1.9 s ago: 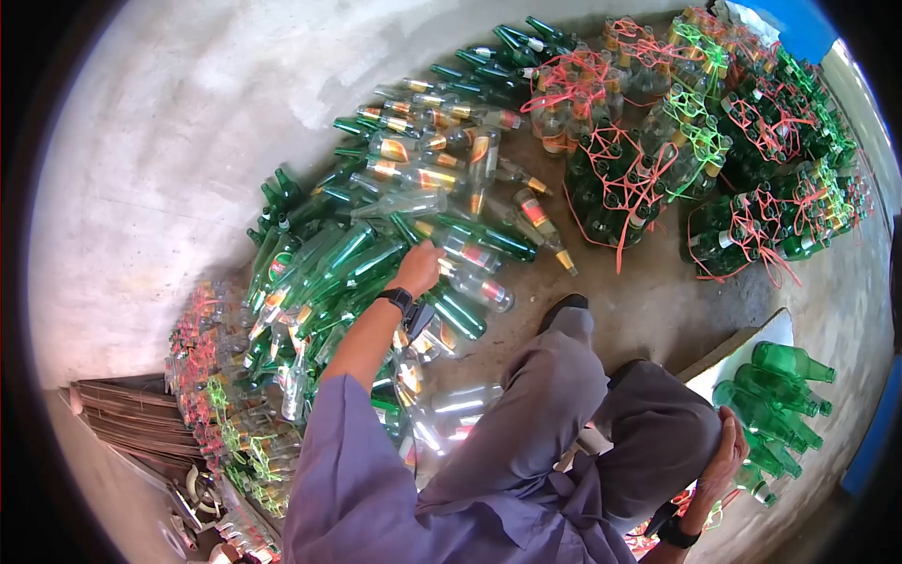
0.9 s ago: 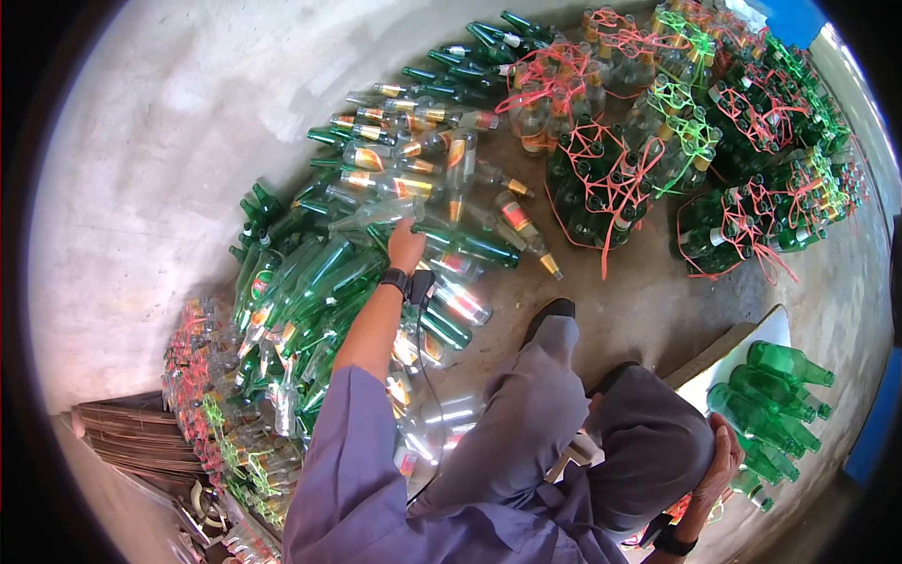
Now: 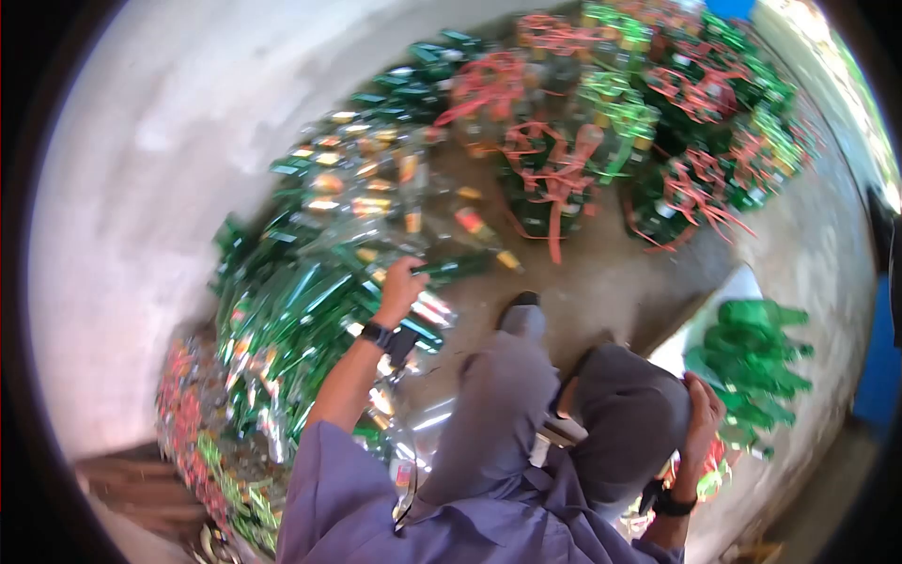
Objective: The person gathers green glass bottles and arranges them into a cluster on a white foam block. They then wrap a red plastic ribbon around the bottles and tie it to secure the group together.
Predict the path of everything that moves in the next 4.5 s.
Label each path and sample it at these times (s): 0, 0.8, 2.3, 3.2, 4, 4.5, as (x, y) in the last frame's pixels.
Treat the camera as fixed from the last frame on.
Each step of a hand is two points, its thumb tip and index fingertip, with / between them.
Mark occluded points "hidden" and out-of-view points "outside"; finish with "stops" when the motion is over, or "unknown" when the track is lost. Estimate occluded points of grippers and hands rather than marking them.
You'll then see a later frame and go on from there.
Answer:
dark green glass bottle: (452, 266) (506, 294) (621, 385) (613, 333) (632, 309) (638, 311)
left hand: (424, 279)/(421, 269) (481, 281)/(486, 267) (632, 373)/(641, 368) (617, 322)/(619, 319) (630, 303)/(634, 296) (641, 311)/(644, 291)
right hand: (698, 381)/(689, 373) (693, 432)/(681, 431) (662, 510)/(664, 503) (612, 499)/(614, 491) (609, 496)/(607, 489) (607, 494)/(607, 486)

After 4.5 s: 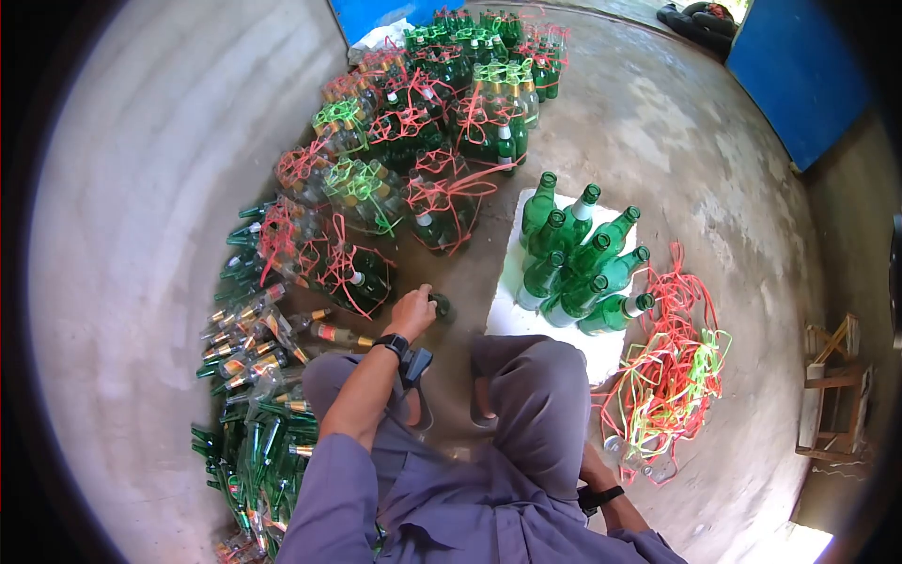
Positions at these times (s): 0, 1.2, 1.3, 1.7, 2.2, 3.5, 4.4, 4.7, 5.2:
left hand: (434, 304)/(429, 289) (499, 325)/(501, 310) (501, 328)/(502, 315) (487, 345)/(491, 332) (488, 336)/(488, 333) (507, 205)/(512, 208) (522, 205)/(544, 213) (528, 211)/(540, 213) (538, 203)/(544, 213)
right hand: (557, 452)/(556, 445) (566, 449)/(565, 445) (571, 448)/(571, 443) (593, 406)/(587, 415) (594, 412)/(586, 379) (662, 252)/(638, 263) (632, 242)/(613, 241) (628, 247)/(616, 240) (623, 271)/(620, 247)

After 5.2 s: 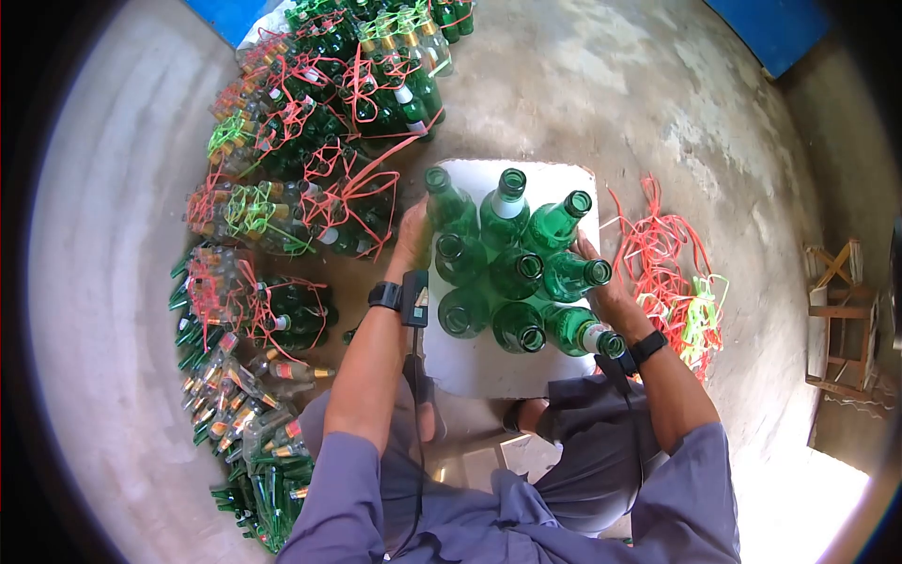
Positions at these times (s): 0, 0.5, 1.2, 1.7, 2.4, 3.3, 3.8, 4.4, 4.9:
left hand: (442, 196)/(458, 202) (456, 183)/(480, 198) (459, 193)/(479, 205) (458, 199)/(477, 205) (460, 204)/(475, 206) (474, 221)/(485, 206) (474, 218)/(487, 204) (455, 221)/(465, 210) (451, 228)/(460, 214)
right hand: (580, 271)/(572, 231) (598, 285)/(576, 292) (585, 286)/(559, 292) (589, 276)/(558, 292) (589, 279)/(561, 292) (576, 266)/(578, 237) (578, 274)/(570, 242) (569, 328)/(569, 286) (555, 337)/(565, 282)

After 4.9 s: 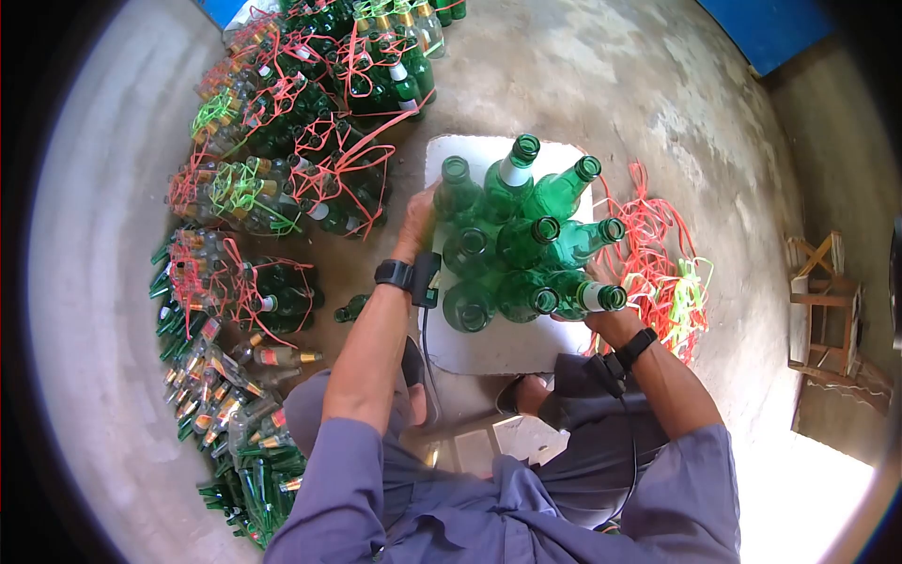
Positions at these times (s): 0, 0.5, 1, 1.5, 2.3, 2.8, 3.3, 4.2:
left hand: (450, 200)/(460, 186) (414, 211)/(429, 210) (421, 202)/(449, 206) (408, 191)/(438, 190) (324, 352)/(342, 325) (338, 417)/(329, 393) (335, 399)/(332, 379) (343, 411)/(334, 391)
right hand: (556, 308)/(565, 254) (570, 272)/(564, 255) (586, 218)/(561, 217) (610, 201)/(572, 205) (750, 271)/(726, 264) (652, 376)/(642, 377) (578, 417)/(573, 417) (623, 428)/(627, 428)

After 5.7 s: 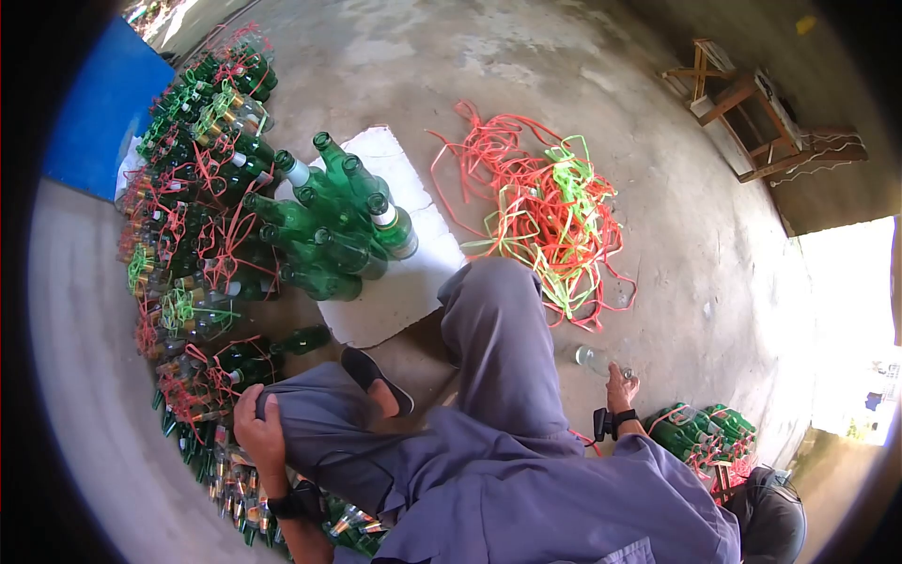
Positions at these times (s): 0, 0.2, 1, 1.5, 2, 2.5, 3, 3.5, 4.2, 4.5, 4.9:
red plastic ribbon: hidden hidden hidden hidden (516, 227) (573, 194) (614, 196) (384, 309) (372, 312) (375, 288) (437, 337)
left hand: (268, 400)/(259, 389) (268, 401)/(258, 390) (267, 398)/(257, 387) (270, 390)/(260, 380) (271, 382)/(261, 373) (278, 381)/(267, 371) (277, 386)/(269, 379) (363, 407)/(369, 376) (207, 470)/(225, 462) (145, 474)/(158, 464) (141, 467)/(148, 452)
right hand: (611, 367)/(616, 374) (613, 369)/(618, 375) (569, 353)/(564, 359) (498, 230)/(496, 225) (498, 232)/(502, 230) (570, 178)/(567, 174) (633, 178)/(602, 127) (376, 405)/(332, 372) (565, 169)/(560, 165) (630, 160)/(621, 160) (775, 81)/(769, 61)

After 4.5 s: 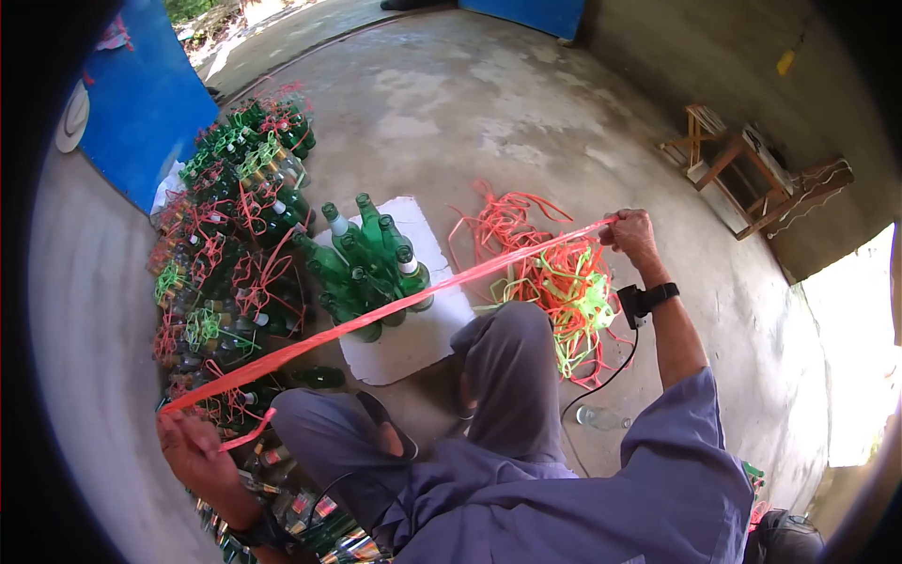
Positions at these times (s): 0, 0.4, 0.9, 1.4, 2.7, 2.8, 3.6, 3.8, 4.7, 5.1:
red plastic ribbon: (402, 303) (444, 292) (396, 355) (351, 364) (329, 299) (331, 305) (346, 314) (346, 317) (408, 337) (403, 335)
left hand: (161, 421)/(178, 416) (156, 420)/(169, 409) (255, 411)/(270, 418) (305, 369)/(320, 383) (334, 323)/(339, 323) (338, 330)/(344, 330) (372, 350)/(376, 352) (378, 356)/(383, 356) (385, 350)/(388, 353) (387, 351)/(389, 353)
right hand: (611, 223)/(604, 224) (699, 129)/(695, 114) (602, 230)/(610, 207) (405, 397)/(393, 386) (435, 245)/(437, 253) (437, 252)/(438, 261) (447, 328)/(450, 326) (441, 329)/(447, 325) (387, 385)/(393, 394) (396, 383)/(398, 383)

